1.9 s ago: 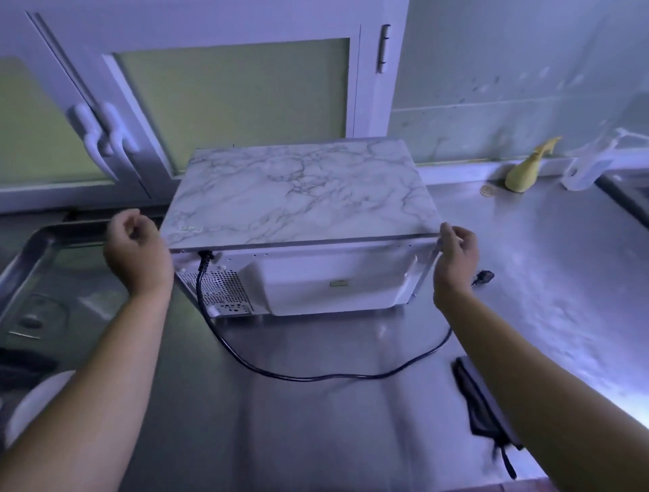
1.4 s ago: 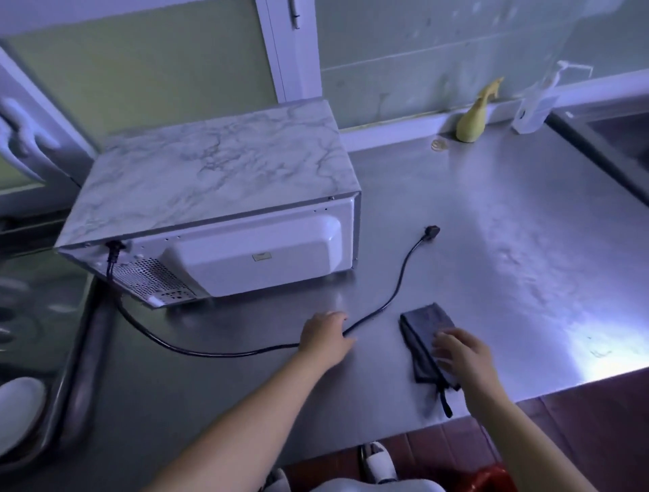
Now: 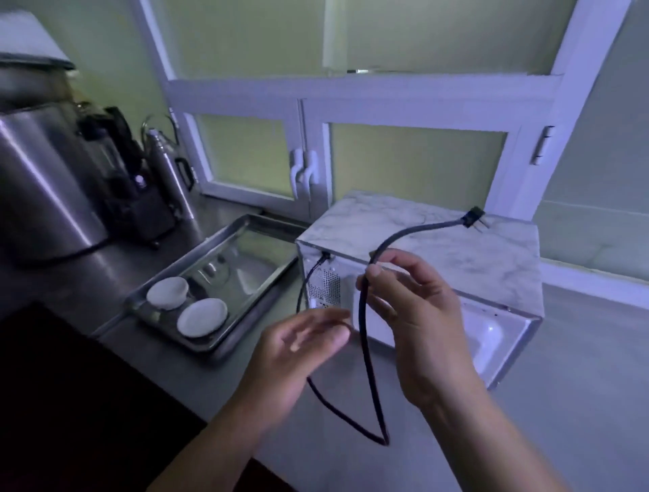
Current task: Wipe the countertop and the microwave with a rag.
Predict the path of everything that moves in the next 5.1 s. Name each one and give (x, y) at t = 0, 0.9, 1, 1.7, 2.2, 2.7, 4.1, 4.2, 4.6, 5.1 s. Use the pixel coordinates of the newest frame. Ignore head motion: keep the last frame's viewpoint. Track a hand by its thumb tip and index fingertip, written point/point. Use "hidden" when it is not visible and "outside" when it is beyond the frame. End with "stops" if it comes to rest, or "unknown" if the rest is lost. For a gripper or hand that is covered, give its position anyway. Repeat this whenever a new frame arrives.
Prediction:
black power cord with plug: (373, 438) (200, 394) (186, 375) (210, 365) (279, 313) stops
dark grey and yellow rag: outside outside outside outside outside outside (415, 398) (412, 406) (482, 424) (486, 337)
left hand: (344, 331)/(351, 312) (103, 309)/(107, 299) (98, 304)/(99, 296) (109, 306)/(109, 303) (228, 298)/(232, 292) (367, 422)/(377, 426) (409, 358)/(409, 363) (411, 349)/(413, 363) (443, 261)/(451, 264) (454, 265)/(462, 249)
right hand: (366, 275)/(374, 265) (125, 341)/(127, 332) (143, 343)/(147, 337) (185, 323)/(177, 320) (254, 326)/(244, 317) outside (386, 391)/(423, 362) (392, 388)/(418, 366) (497, 394)/(495, 393) (453, 324)/(496, 315)

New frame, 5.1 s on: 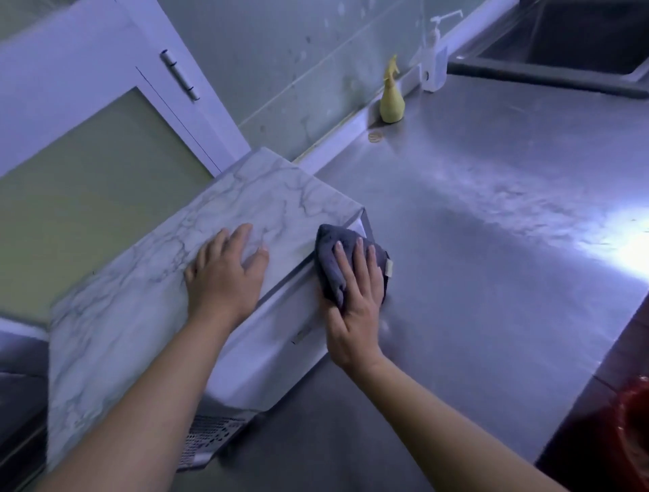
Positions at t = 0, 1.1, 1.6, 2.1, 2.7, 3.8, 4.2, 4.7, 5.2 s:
dark grey and yellow rag: (350, 264) (387, 236) (402, 276) (347, 267) (415, 247) (327, 380) (260, 343) (280, 328) (340, 313)
right hand: (329, 293)/(342, 244) (357, 271)/(373, 243) (403, 257)/(397, 262) (323, 311)/(316, 272) (416, 243)/(409, 237) (377, 331)/(368, 313) (287, 327)/(297, 294) (296, 296)/(321, 256) (369, 293)/(376, 282)

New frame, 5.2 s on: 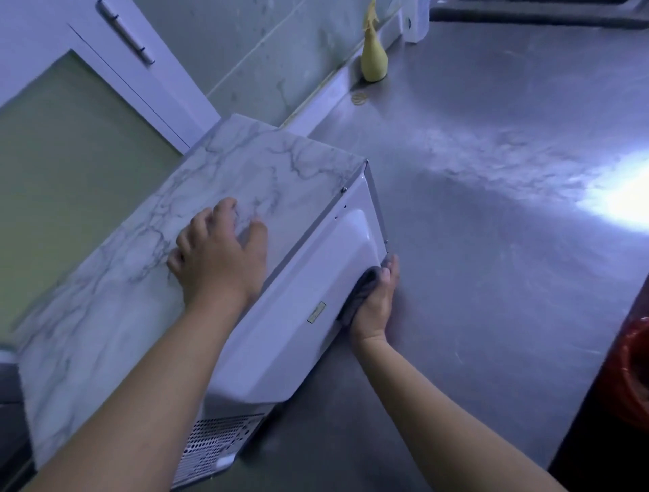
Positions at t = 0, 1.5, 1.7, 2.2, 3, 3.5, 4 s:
dark grey and yellow rag: (360, 294) (297, 283) (303, 298) (303, 288) (320, 318) (332, 329) (382, 377)
left hand: (252, 221)/(234, 204) (141, 318)/(122, 301) stops
right hand: (382, 267)/(385, 255) (251, 297)/(286, 249) (248, 291)/(296, 235) (311, 269)/(336, 248) (313, 326)/(334, 286) (320, 324)/(361, 300) (388, 365)/(394, 315)

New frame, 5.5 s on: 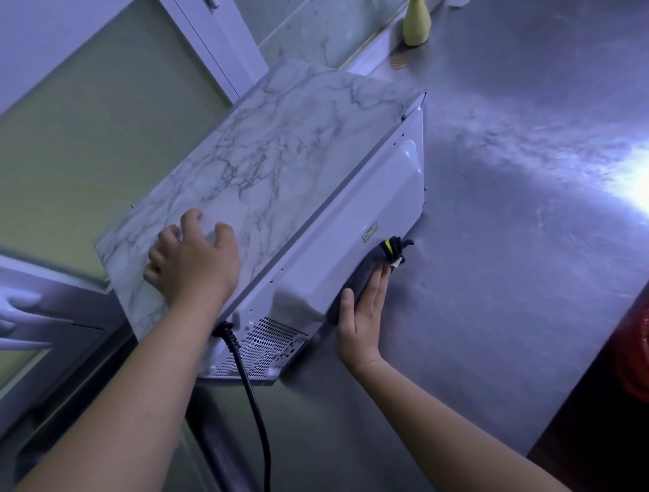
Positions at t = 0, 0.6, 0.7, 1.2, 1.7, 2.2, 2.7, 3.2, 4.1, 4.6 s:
dark grey and yellow rag: (363, 276) (389, 308) (391, 275) (296, 270) (299, 285) (318, 313) (323, 341) (276, 322) (258, 349) (262, 407)
right hand: (350, 287)/(380, 259) (394, 290)/(389, 280) (385, 273)/(397, 234) (274, 293)/(292, 255) (287, 313)/(284, 296) (334, 338)/(306, 323) (327, 376)/(327, 333) (276, 347)/(278, 318) (251, 369)/(265, 325) (265, 426)/(243, 404)

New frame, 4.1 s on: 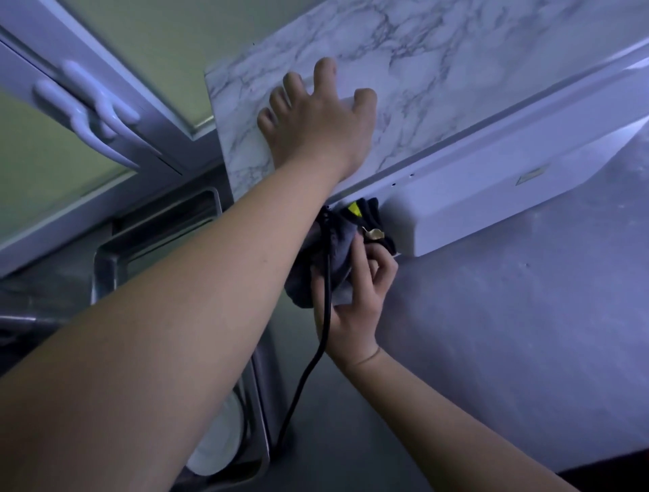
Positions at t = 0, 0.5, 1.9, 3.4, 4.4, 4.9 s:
dark grey and yellow rag: (340, 252) (312, 305) (381, 293) (573, 203) (376, 281) (455, 314)
left hand: (354, 91)/(331, 78) (353, 92)/(332, 80) (355, 88)/(324, 64) (351, 96)/(328, 81) (352, 91)/(326, 78) (353, 94)/(325, 77)
right hand: (324, 268)/(359, 231) (310, 323)/(296, 295) (382, 311)/(407, 278) (590, 222)/(601, 195) (382, 274)/(388, 260) (478, 314)/(457, 295)

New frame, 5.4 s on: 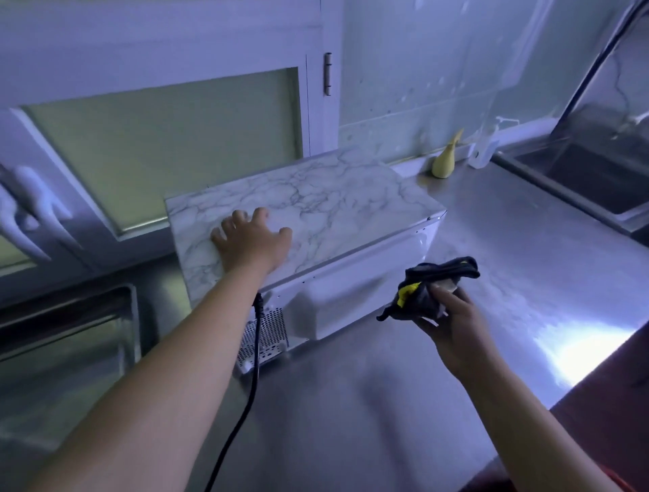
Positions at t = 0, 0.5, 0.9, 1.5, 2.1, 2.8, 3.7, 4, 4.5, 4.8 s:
dark grey and yellow rag: (426, 290) (570, 215) (553, 199) (600, 278) outside outside (612, 337) outside outside hidden
left hand: (281, 231)/(264, 219) (327, 230)/(307, 219) (353, 234)/(330, 219) (378, 243)/(365, 229) (500, 355)/(482, 348) (495, 379)/(492, 353) (516, 364)/(508, 353) (461, 359)/(462, 354) (342, 251)/(331, 273) (325, 244)/(297, 290)
right hand: (428, 289)/(424, 276) (469, 248)/(472, 235) (423, 257)/(428, 240) (459, 309)/(455, 312) (540, 355)/(513, 348) (533, 355)/(527, 351) (552, 361)/(545, 357) (525, 325)/(529, 328) (396, 191)/(386, 175) (343, 163)/(344, 152)

